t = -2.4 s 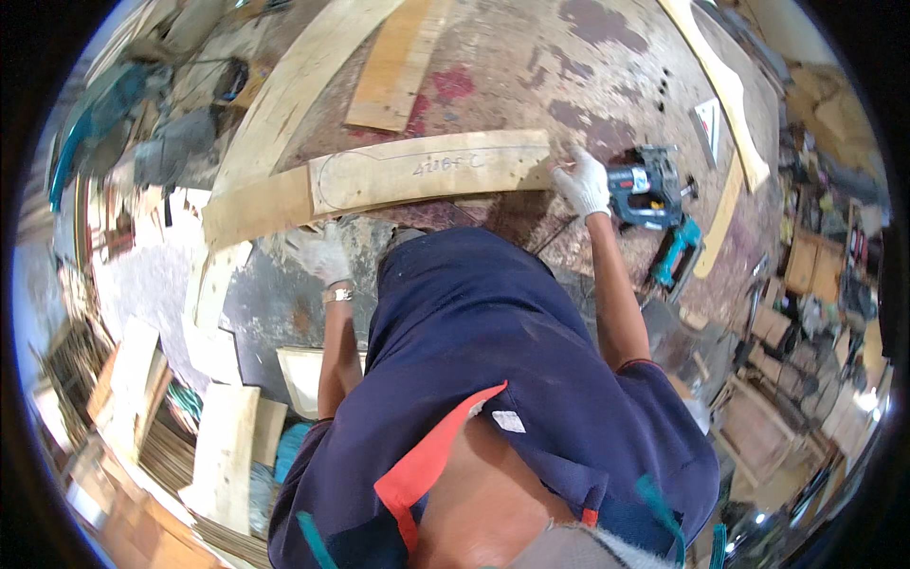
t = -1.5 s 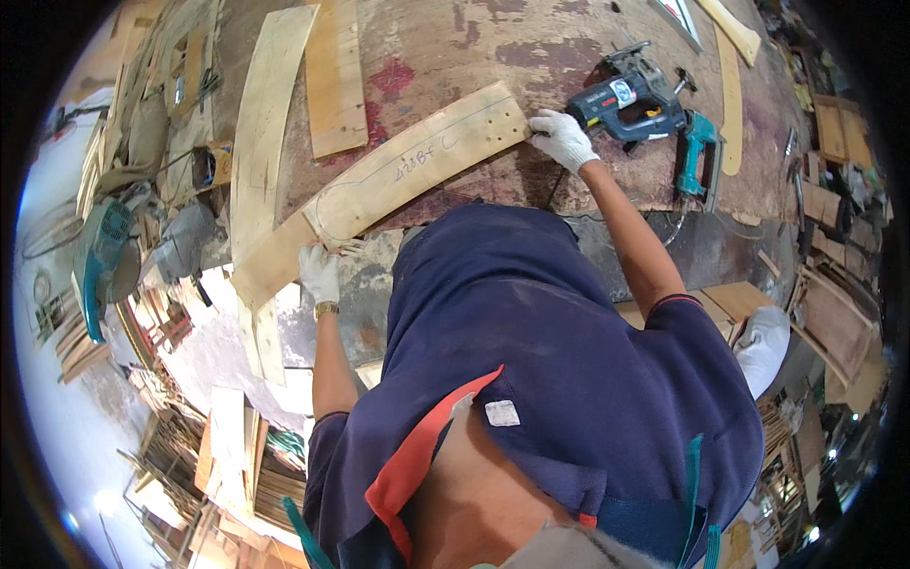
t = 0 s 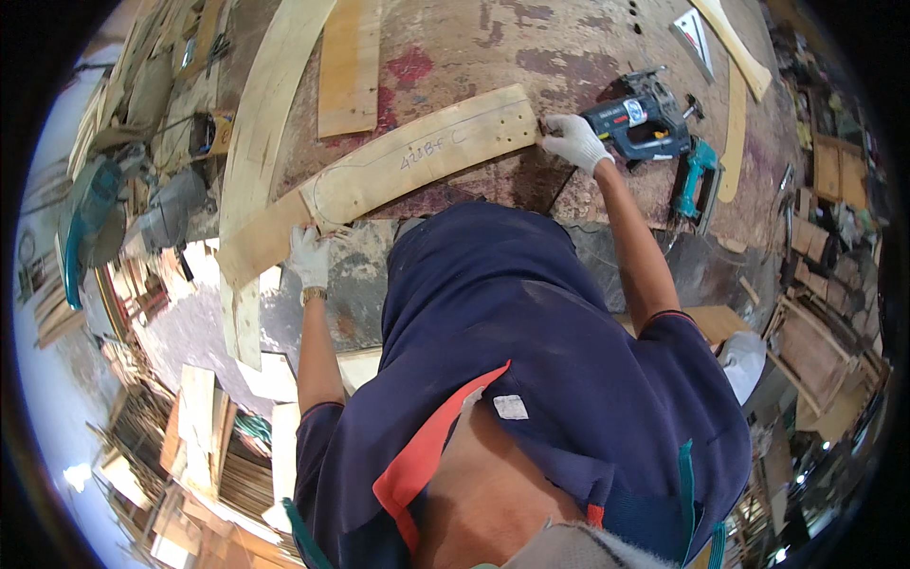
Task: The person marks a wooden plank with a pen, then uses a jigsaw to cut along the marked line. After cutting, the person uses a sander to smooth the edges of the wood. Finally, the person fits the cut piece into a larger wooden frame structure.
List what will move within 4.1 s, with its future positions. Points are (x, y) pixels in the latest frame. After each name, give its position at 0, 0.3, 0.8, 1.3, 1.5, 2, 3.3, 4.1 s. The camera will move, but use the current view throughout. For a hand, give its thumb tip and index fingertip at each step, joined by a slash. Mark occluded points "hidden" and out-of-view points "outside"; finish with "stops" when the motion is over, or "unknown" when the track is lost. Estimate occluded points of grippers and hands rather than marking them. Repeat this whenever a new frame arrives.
left hand: (328, 233)/(317, 225) (329, 235)/(315, 229) (326, 235)/(314, 228) (320, 238)/(313, 230) (321, 236)/(309, 230) (315, 236)/(302, 227) (338, 221)/(326, 214) (327, 217)/(298, 228)
right hand: (540, 137)/(545, 129) (533, 125)/(537, 126) (528, 121)/(533, 119) (526, 119)/(531, 122) (522, 128)/(528, 120) (516, 135)/(518, 132) (546, 125)/(553, 119) (547, 129)/(554, 120)

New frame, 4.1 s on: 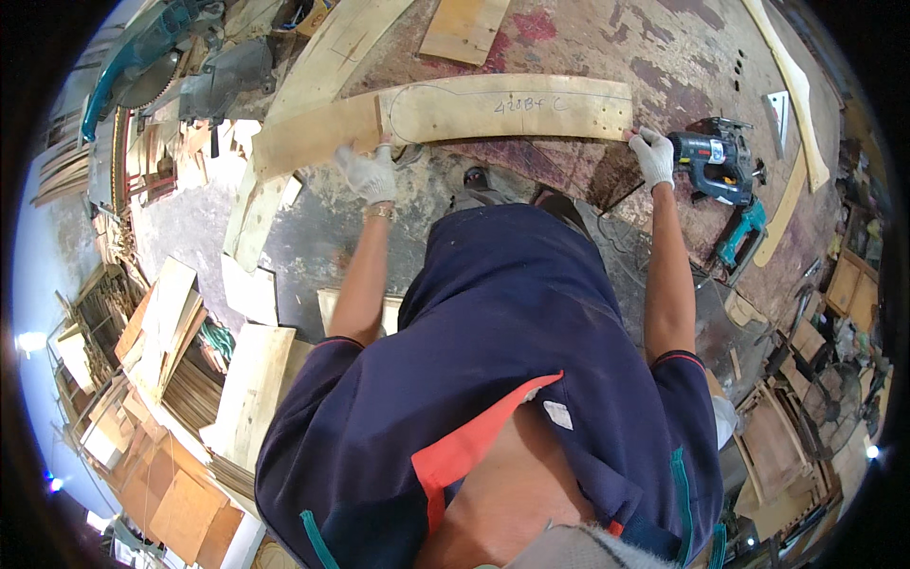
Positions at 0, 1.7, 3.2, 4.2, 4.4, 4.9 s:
pale plywood plank with pen markings: (455, 110) (438, 113) (422, 95) (463, 112) (462, 112) (464, 129)
teal pneumatic nail gun: (742, 235) (760, 229) (567, 109) (755, 223) stops
claw hammer: (758, 174) (758, 174) (758, 174) (758, 174) (758, 174) (799, 161)
left hand: (385, 136)/(350, 136) (362, 139)/(340, 132) (387, 112)/(358, 114) (351, 140)/(349, 129) (356, 149)/(344, 139) (369, 174)/(359, 169)
right hand: (626, 133)/(633, 129) (748, 227)/(756, 221) (561, 138)/(558, 108) (742, 221)/(763, 220) (746, 183)/(749, 190) (782, 158)/(791, 163)

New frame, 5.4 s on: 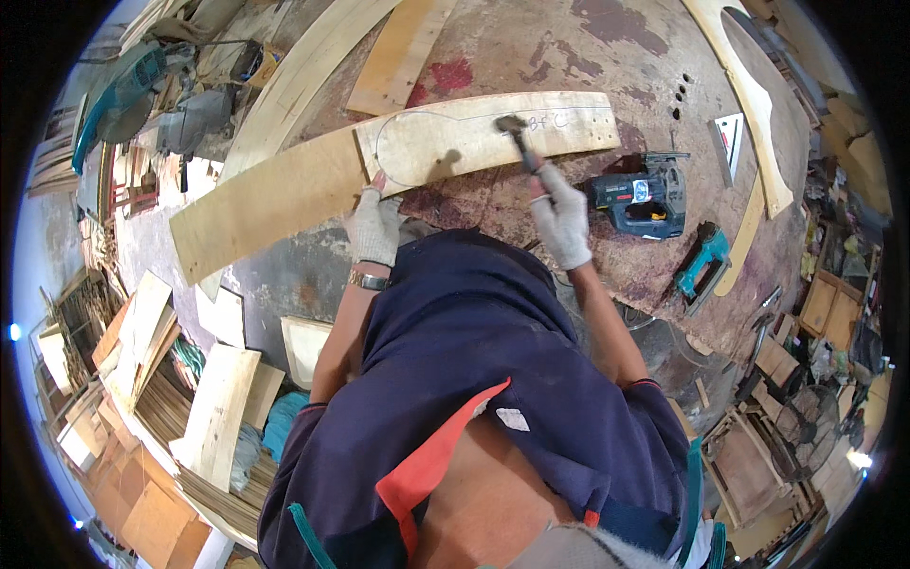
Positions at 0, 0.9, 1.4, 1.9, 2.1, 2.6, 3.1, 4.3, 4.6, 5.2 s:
pale plywood plank with pen markings: (419, 147) (417, 148) (408, 156) (391, 133) (394, 130) (426, 162) stops
claw hammer: (523, 149) (519, 153) (581, 169) (572, 156) (526, 160) (501, 160) (474, 130) (552, 71) (550, 89) (625, 92)
left hand: (380, 178)/(368, 166) (367, 178)/(357, 169) (357, 186)/(344, 176) (362, 135)/(345, 127) (369, 134)/(346, 127) (420, 158)/(390, 146) (421, 156)/(395, 146) (416, 156)/(389, 147) (418, 156)/(392, 146) (384, 235)/(376, 190)
right hand: (533, 181)/(534, 155) (524, 175)/(525, 159) (577, 186)/(582, 181) (569, 180)/(576, 171) (536, 182)/(542, 166) (514, 184)/(518, 168) (483, 149)/(485, 133) (551, 113)/(561, 88) (547, 126)/(557, 104) (639, 134)/(667, 126)

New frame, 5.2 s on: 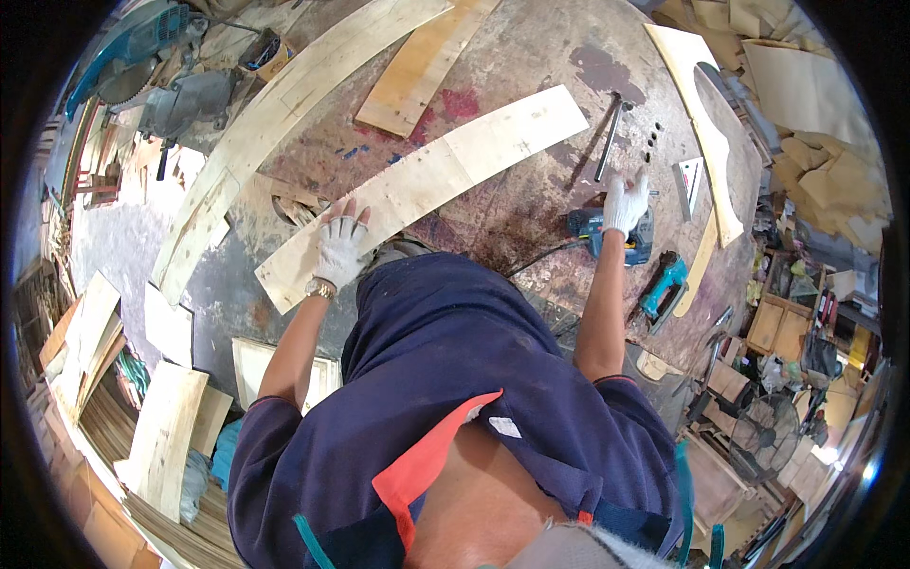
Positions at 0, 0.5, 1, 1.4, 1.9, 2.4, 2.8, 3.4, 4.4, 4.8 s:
pale plywood plank with pen markings: (419, 179) (427, 172) (422, 187) (414, 187) (417, 200) (437, 217) (431, 220) (436, 215) stops
dark blue corded jigsaw: (611, 230) (611, 230) (611, 230) (616, 226) (603, 214) (458, 304) (403, 285) (403, 269) stops
left hand: (366, 252)/(366, 205) (341, 237)/(335, 242) (355, 251)/(339, 254) (342, 266)/(330, 261) (362, 242)/(346, 253) (379, 239)/(366, 234) (380, 244)/(364, 236) (379, 250)/(359, 248) stops
right hand: (617, 174)/(641, 168) (634, 232)/(655, 246) (627, 241)/(637, 253) (644, 244)/(638, 237) (635, 223)/(635, 218) (535, 314)/(532, 294) (493, 295)/(493, 272) (490, 270)/(485, 251) stops

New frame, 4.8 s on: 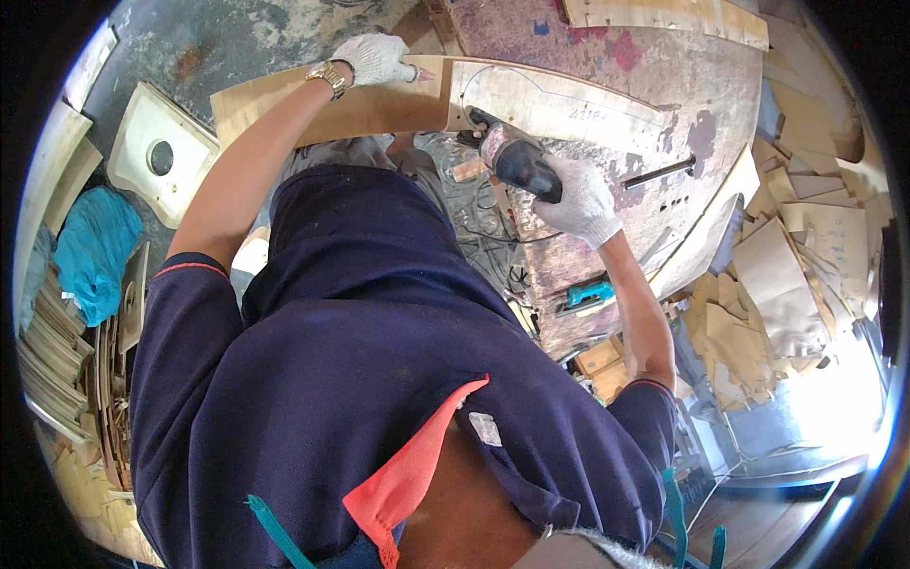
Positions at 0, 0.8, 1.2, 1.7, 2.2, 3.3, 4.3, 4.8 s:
dark blue corded jigsaw: (512, 158) (506, 155) (502, 153) (498, 153) (498, 156) (491, 154) (482, 153) (481, 152)
left hand: (427, 79)/(389, 63) (427, 78)/(390, 61) (427, 79)/(386, 63) (429, 81)/(387, 67) (424, 95)/(381, 86) (402, 116)/(376, 115) (411, 135)/(384, 123) (402, 137)/(388, 129)
right hand: (536, 198)/(542, 179) (531, 197)/(534, 174) (519, 196)/(526, 177) (510, 197)/(518, 177) (506, 203)/(518, 181) (501, 207)/(515, 182) (481, 206)/(497, 189) (479, 207)/(494, 192)

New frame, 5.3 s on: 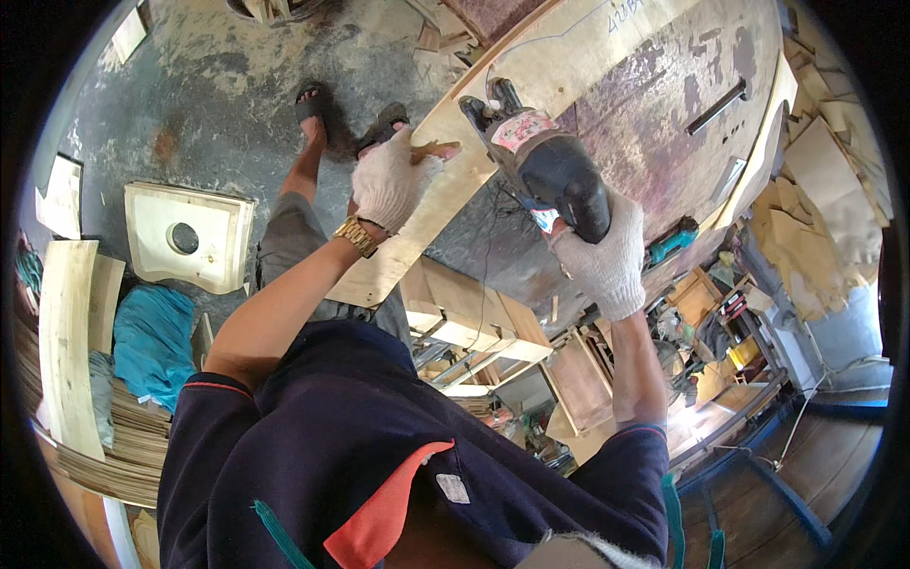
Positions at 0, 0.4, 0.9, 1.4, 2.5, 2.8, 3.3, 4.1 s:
pale plywood plank with pen markings: (547, 61) (550, 56) (549, 57) (546, 54) (544, 54) (547, 44) (566, 33) (586, 8)
dark blue corded jigsaw: (543, 159) (535, 161) (527, 160) (524, 157) (520, 158) (522, 143) (531, 117) (571, 313)
tan plywood offcut with concave end: hidden hidden hidden hidden hidden hidden (439, 211) (359, 176)
left hand: (442, 155)/(417, 137) (445, 168)/(429, 151) (432, 181)/(419, 159) (435, 184)/(423, 165) (455, 191)/(432, 172) (454, 187)/(431, 169) (445, 178)/(443, 164) (345, 140)/(337, 131)
right hand: (561, 229)/(563, 197) (552, 229)/(560, 191) (535, 231)/(541, 194) (525, 223)/(535, 190) (515, 214)/(531, 201) (532, 205)/(542, 176) (550, 174)/(559, 141) (582, 318)/(603, 292)

